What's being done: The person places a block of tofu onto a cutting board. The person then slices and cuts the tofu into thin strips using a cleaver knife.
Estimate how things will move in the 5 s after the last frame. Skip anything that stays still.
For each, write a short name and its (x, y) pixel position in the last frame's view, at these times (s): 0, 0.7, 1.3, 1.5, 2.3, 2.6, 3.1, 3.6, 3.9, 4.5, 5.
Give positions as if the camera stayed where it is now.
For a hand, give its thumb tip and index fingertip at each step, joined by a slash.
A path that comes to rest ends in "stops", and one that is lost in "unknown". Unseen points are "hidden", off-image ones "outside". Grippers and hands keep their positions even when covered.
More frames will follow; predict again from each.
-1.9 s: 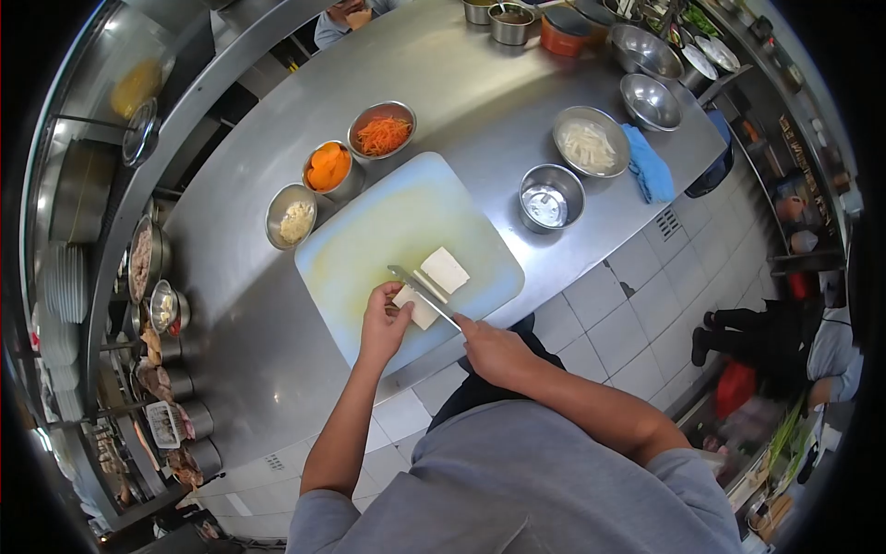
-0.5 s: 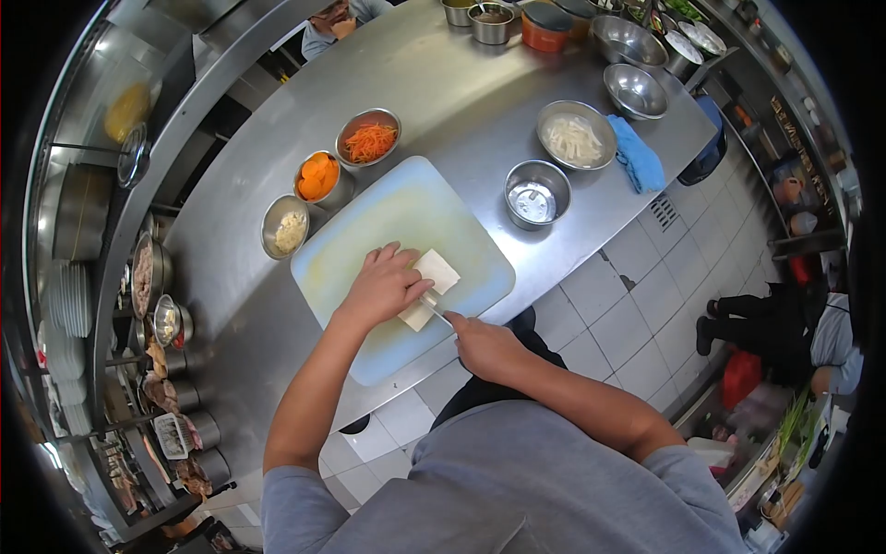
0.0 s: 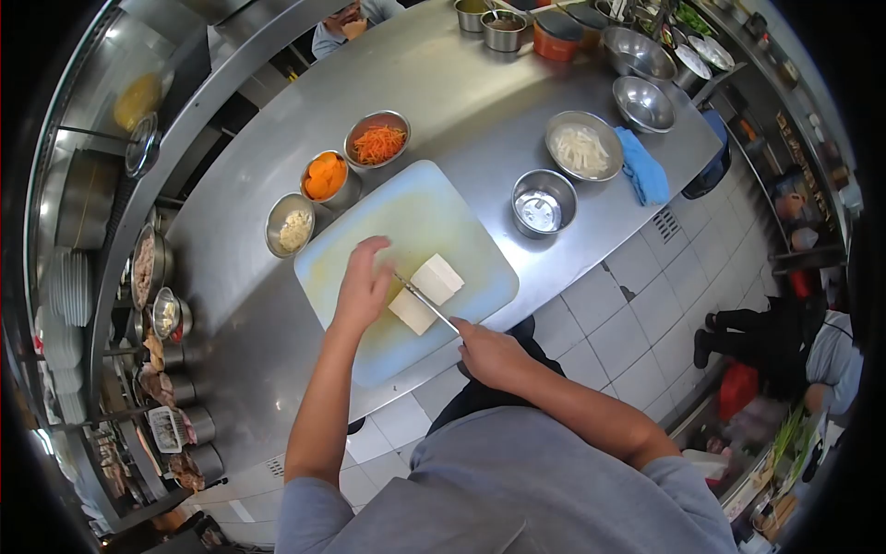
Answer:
steel cleaver with black handle: (429, 303) (420, 313) (417, 306) (414, 305) (434, 321) (432, 318) (419, 304) (415, 315) stops
left hand: (398, 269)/(397, 254) (410, 310)/(400, 294) (410, 309)/(402, 298) (407, 309)/(398, 296) (419, 300)/(412, 300) (418, 295)/(422, 286) (404, 313)/(395, 297) (412, 319)/(400, 301) (412, 319)/(400, 299) (413, 320)/(400, 300) (398, 308)/(387, 293)
right hand: (466, 346)/(456, 321) (464, 369)/(459, 337) (457, 353)/(451, 329) (456, 353)/(450, 326) (462, 348)/(450, 324) (463, 348)/(450, 324) (459, 352)/(449, 323) (460, 369)/(453, 336) (458, 368)/(451, 336) (459, 363)/(449, 333) (457, 355)/(445, 328)

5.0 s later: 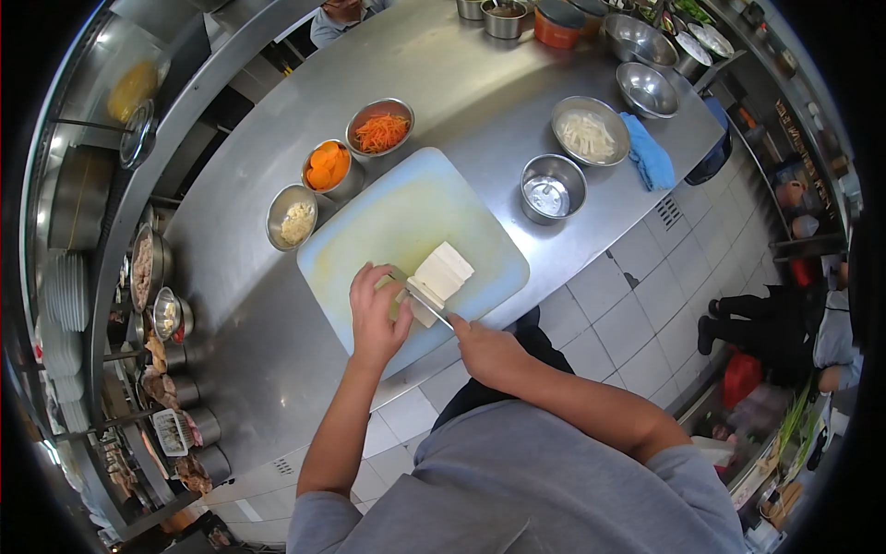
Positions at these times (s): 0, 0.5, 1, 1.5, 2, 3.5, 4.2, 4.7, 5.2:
steel cleaver with black handle: (424, 299) (439, 316) (421, 295) (415, 302) (447, 263) (429, 299) (416, 306) stops
left hand: (408, 298)/(396, 283) (427, 293)/(420, 290) (401, 290)/(389, 266) (431, 328)/(402, 299) (448, 310)/(424, 289) (427, 324)/(406, 301) (413, 312)/(400, 294) stops
right hand: (469, 344)/(456, 318) (470, 344)/(455, 314) (464, 343)/(456, 315) (461, 348)/(450, 320) (475, 326)/(474, 287) (469, 354)/(462, 320) (468, 361)/(455, 329) (468, 359)/(454, 328) (461, 353)/(450, 326)

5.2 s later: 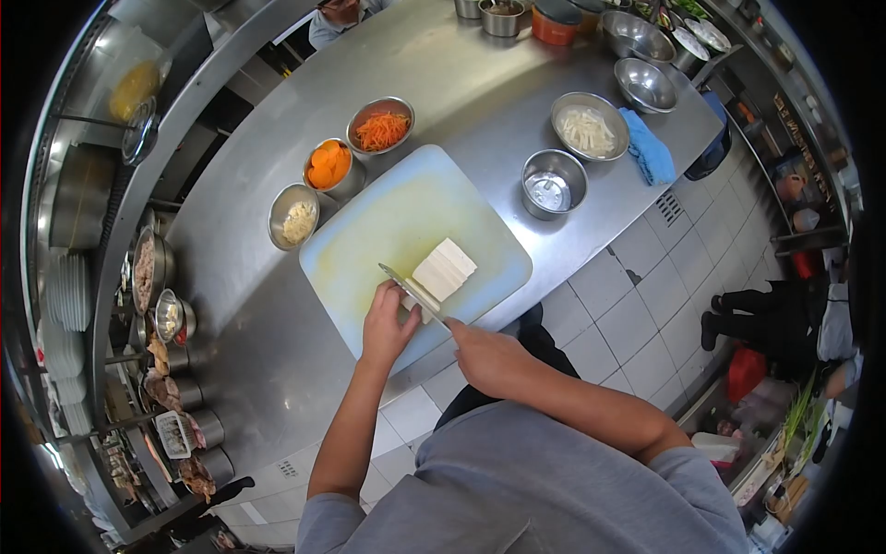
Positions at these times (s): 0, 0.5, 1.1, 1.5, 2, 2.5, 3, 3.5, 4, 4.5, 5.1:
steel cleaver with black handle: (417, 296) (419, 299) (437, 317) (425, 301) (419, 303) (416, 304) (415, 302) (414, 307) (429, 324) (435, 322) (407, 309)
left hand: (416, 309)/(404, 293) (408, 303)/(394, 289) (424, 294)/(420, 292) (387, 282)/(379, 267) (411, 308)/(401, 295) (411, 309)/(401, 295) (411, 309)/(401, 297) (407, 310)/(399, 297) (418, 304)/(409, 305) (422, 302)/(420, 288) (420, 327)/(393, 304)

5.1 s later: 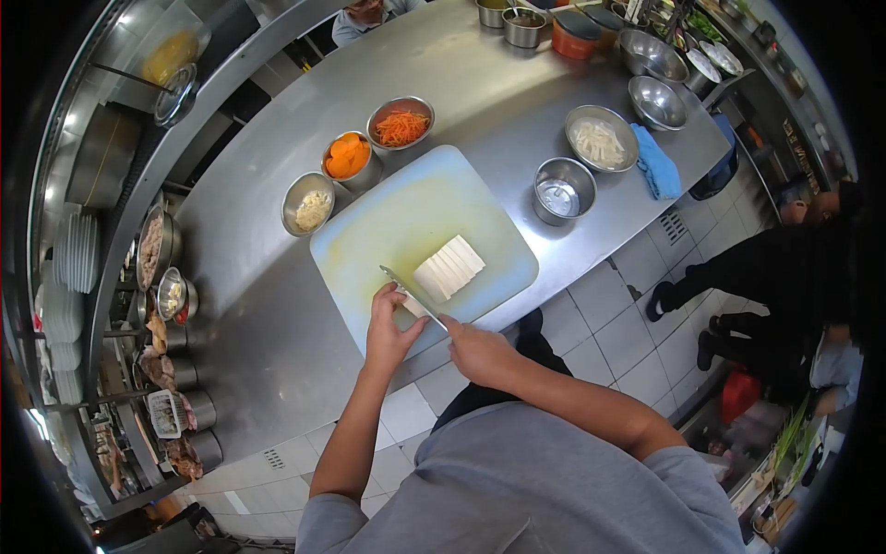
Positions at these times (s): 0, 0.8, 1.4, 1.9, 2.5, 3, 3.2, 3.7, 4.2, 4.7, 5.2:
steel cleaver with black handle: (415, 299) (425, 292) (415, 298) (413, 295) (420, 300) (431, 311) (432, 310) (422, 297) stops
left hand: (426, 319)/(402, 294) (424, 310)/(411, 294) (416, 306)/(406, 289) (415, 305)/(406, 293) (411, 301)/(397, 283) (404, 293)/(412, 290) (404, 291)/(418, 284) (415, 304)/(407, 293) stops

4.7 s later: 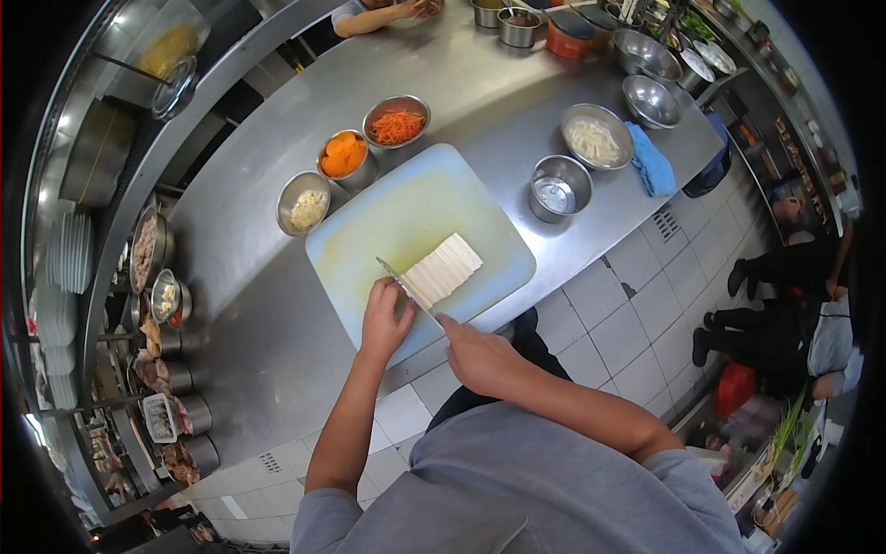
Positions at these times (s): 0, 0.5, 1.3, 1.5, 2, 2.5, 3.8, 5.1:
steel cleaver with black handle: (413, 294) (414, 293) (427, 309) (428, 311) (421, 301) (413, 296) (430, 313) (430, 279)
left hand: (413, 303)/(404, 288) (412, 301)/(405, 289) (409, 303)/(404, 286) (409, 309)/(409, 291) (409, 303)/(398, 266) (409, 305)/(399, 291) (419, 280)/(407, 286) (429, 316)/(410, 289)
right hand: (454, 350)/(446, 317) (452, 347)/(446, 316) (452, 346)/(441, 313) (452, 346)/(441, 314) (451, 345)/(445, 312) (449, 346)/(441, 313) (448, 347)/(441, 312) (462, 337)/(457, 299)

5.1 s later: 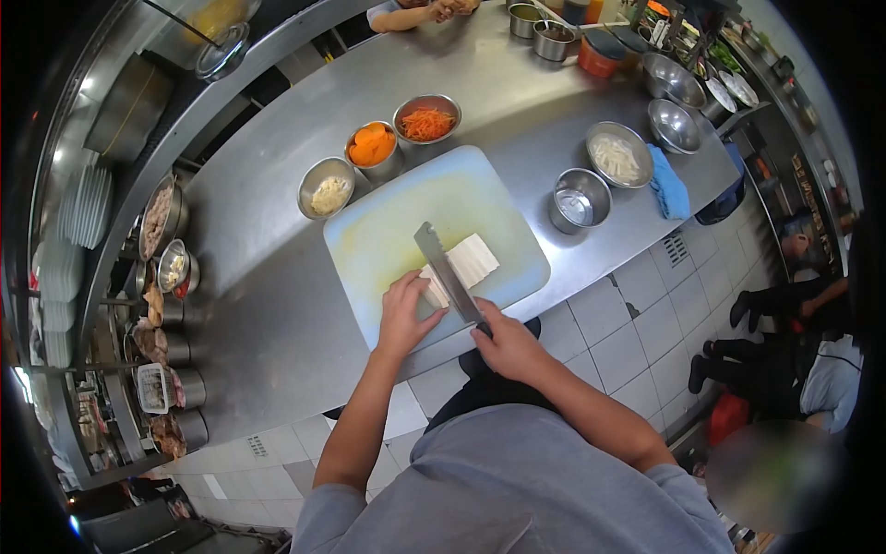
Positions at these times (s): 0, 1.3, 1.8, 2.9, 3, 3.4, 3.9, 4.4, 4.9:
steel cleaver with black handle: (448, 274) (457, 274) (459, 278) (454, 280) (454, 281) (456, 282) (510, 251) (504, 253) (488, 256)
left hand: (441, 312)/(426, 283) (438, 310)/(420, 279) (439, 308)/(421, 277) (438, 305)/(420, 278) (437, 306)/(419, 278) (435, 311)/(419, 282) (457, 302)/(428, 265) (470, 276)/(462, 251) (472, 262)/(471, 246)
right hand: (475, 334)/(473, 296) (496, 316)/(486, 293) (497, 317)/(486, 296) (489, 320)/(481, 299) (490, 321)/(481, 300) (492, 323)/(483, 302) (534, 307)/(530, 280) (528, 307)/(528, 274) (515, 305)/(512, 274)

